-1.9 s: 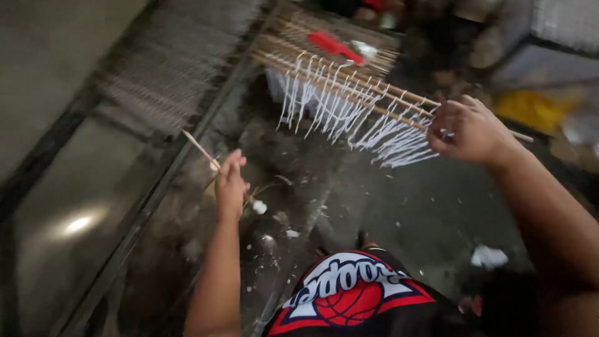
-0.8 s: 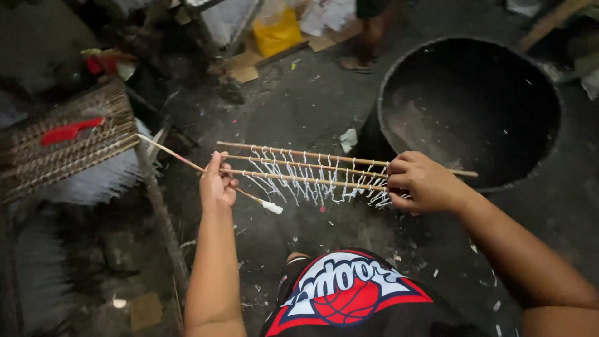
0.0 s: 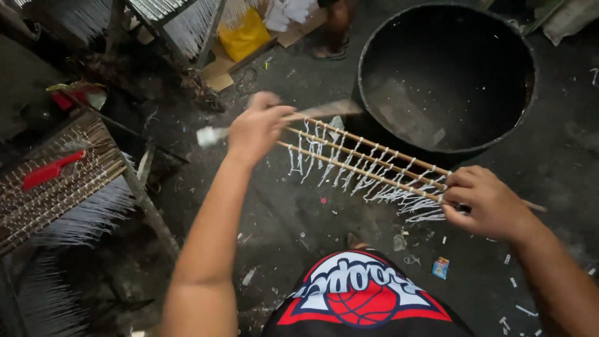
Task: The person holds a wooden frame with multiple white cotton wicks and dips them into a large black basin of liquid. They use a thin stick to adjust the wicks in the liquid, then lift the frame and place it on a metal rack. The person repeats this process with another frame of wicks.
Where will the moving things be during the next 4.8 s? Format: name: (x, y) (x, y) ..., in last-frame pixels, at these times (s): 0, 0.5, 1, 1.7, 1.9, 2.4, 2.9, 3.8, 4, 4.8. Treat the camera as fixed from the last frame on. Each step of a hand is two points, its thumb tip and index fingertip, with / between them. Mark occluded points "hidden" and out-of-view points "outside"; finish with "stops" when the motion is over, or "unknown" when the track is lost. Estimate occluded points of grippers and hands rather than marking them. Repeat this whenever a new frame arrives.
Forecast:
bunch of wooden rods with white wicks: (379, 161) (411, 160) (474, 111) (499, 67) (492, 60) (496, 24) (452, 42) (422, 91) stops
thin stick with white tip: (276, 121) (314, 100) (384, 60) (455, 33) (452, 25) outside (406, 74) (410, 113) (413, 114) (417, 112)
left hand: (278, 124)/(292, 112) (324, 109)/(326, 105) (391, 73)/(389, 68) (454, 37)/(449, 40) (457, 27)/(449, 30) outside (418, 68)/(415, 54) (422, 108)/(425, 93) (426, 109)/(431, 96) (425, 107)/(432, 91)
right hand: (445, 205)/(446, 206) (476, 209)/(477, 212) (544, 153)/(549, 156) (563, 106)/(567, 106) (554, 99)/(559, 100) (541, 54)/(540, 61) (493, 72)/(501, 70) (459, 117)/(464, 116) stops

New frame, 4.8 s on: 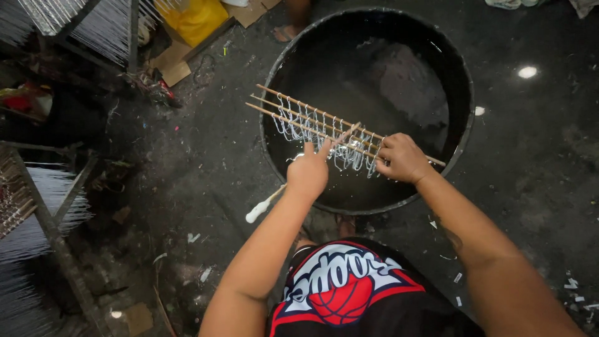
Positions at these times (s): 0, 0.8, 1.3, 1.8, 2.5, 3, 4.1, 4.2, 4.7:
bunch of wooden rods with white wicks: (337, 129) (341, 126) (340, 124) (342, 119) (342, 115) (344, 114) (348, 109) (348, 109) (347, 114)
thin stick with white tip: (306, 169) (304, 176) (309, 181) (310, 183) (301, 176) (292, 168) (270, 172) stops
left hand: (317, 164)/(327, 144) (318, 172)/(323, 152) (321, 177)/(328, 157) (323, 181)/(329, 160) (314, 171)/(318, 151) (303, 161)/(305, 142) (274, 171)/(272, 156) stops
right hand: (374, 161)/(383, 159) (377, 159)/(388, 158) (377, 157)/(388, 156) (376, 152)/(387, 152) (376, 149)/(386, 149) (377, 148)/(387, 148) (379, 143)/(388, 142) (378, 142)/(388, 141) (376, 147)/(386, 146)

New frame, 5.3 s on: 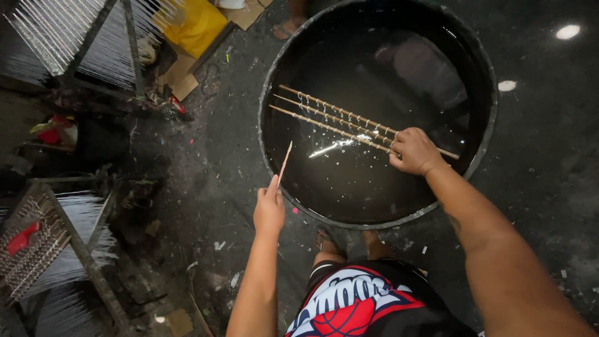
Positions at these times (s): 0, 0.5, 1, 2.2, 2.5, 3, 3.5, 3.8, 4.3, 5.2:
bunch of wooden rods with white wicks: (356, 124) (361, 119) (375, 54) (364, 49) (366, 57) (369, 45) (366, 44) (369, 41) (373, 31) (358, 46)
thin stick with white tip: (274, 193) (272, 187) (309, 188) (317, 183) (332, 171) (328, 197) (349, 193) (353, 179) (355, 216) (381, 179)
left hand: (277, 193)/(274, 178) (273, 191)/(270, 173) (314, 202)/(317, 164) (317, 198)/(323, 163) (337, 178)/(345, 144) (331, 202)/(345, 173) (355, 209)/(359, 164) (355, 195)/(358, 159) (354, 227)/(367, 197) (381, 198)/(390, 160)
right hand: (387, 156)/(398, 153) (396, 148)/(409, 144) (453, 92)/(454, 90) (466, 95)/(474, 94) (466, 106)/(477, 108) (478, 97)/(485, 98) (471, 95)/(473, 99) (467, 95)/(474, 97) (474, 88)/(477, 88) (449, 93)/(455, 96)

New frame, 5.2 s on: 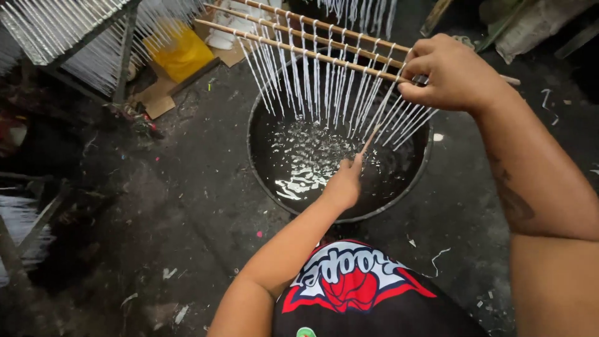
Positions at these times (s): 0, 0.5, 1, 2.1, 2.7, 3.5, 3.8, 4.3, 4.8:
bunch of wooden rods with white wicks: (348, 50) (348, 48) (345, 52) (341, 77) (347, 89) (347, 84) (343, 84) stops
thin stick with white tip: (352, 169) (339, 187) (355, 157) (251, 188) (265, 164) (262, 203) (238, 205) (241, 171) (254, 177)
left hand: (351, 184)/(359, 155) (339, 202)/(347, 172) (358, 171)/(362, 139) (252, 205)/(248, 173) (270, 172)/(262, 146) (263, 209)/(265, 191) (241, 217)/(236, 189) (243, 180)/(242, 152) (255, 185)/(256, 161)
right hand: (404, 85)/(407, 89) (406, 85)/(409, 88) (401, 85)/(404, 90) (405, 112)/(407, 112) (414, 124)/(417, 124) (416, 118)/(418, 115) (412, 117)/(415, 114) (413, 119)/(416, 116) (419, 123)/(420, 119)

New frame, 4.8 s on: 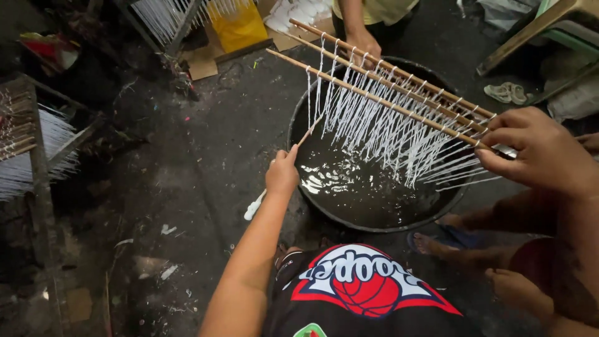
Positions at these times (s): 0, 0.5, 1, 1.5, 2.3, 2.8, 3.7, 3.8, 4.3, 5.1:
bunch of wooden rods with white wicks: (414, 95) (420, 92) (423, 100) (416, 107) (405, 121) (474, 180) outside outside outside outside
thin stick with white tip: (287, 161) (286, 196) (288, 201) (225, 206) (195, 226) (225, 206) outside outside outside outside
left hand: (287, 168)/(295, 146) (287, 204)/(296, 182) (286, 211)/(299, 188) (225, 218)/(228, 191) (194, 232)/(199, 211) (225, 209)/(227, 188) outside outside outside outside
right hand: (481, 153)/(483, 149) (483, 153)/(487, 152) (475, 159)/(477, 159) (460, 167)/(459, 167) (437, 183)/(439, 181) (511, 278)/(505, 276) outside outside outside outside

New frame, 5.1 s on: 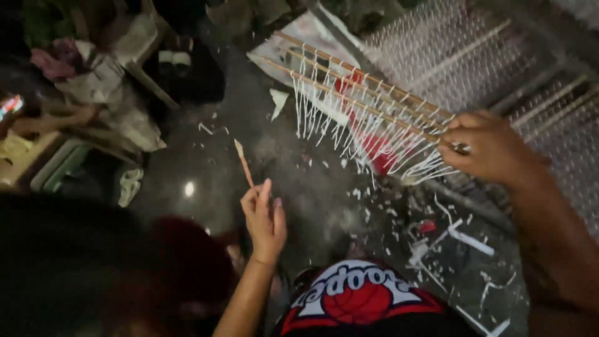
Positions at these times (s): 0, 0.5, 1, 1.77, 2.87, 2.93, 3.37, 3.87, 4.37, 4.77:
bunch of wooden rods with white wicks: (379, 96) outside outside outside (392, 8) stops
thin stick with white tip: (256, 195) (204, 151) (196, 99) (235, 12) outside outside outside outside outside outside
left hand: (273, 199)/(265, 180) (215, 162)/(208, 144) (205, 106)/(201, 94) (234, 15)/(244, 4) outside outside outside outside (239, 2)/(239, 0) outside
right hand: (441, 148)/(441, 141) (391, 26)/(396, 31) outside outside (363, 23)/(365, 34) (363, 24)/(365, 34) (364, 22)/(364, 32) (364, 21)/(364, 32) (361, 26)/(366, 37) (360, 27)/(362, 39)

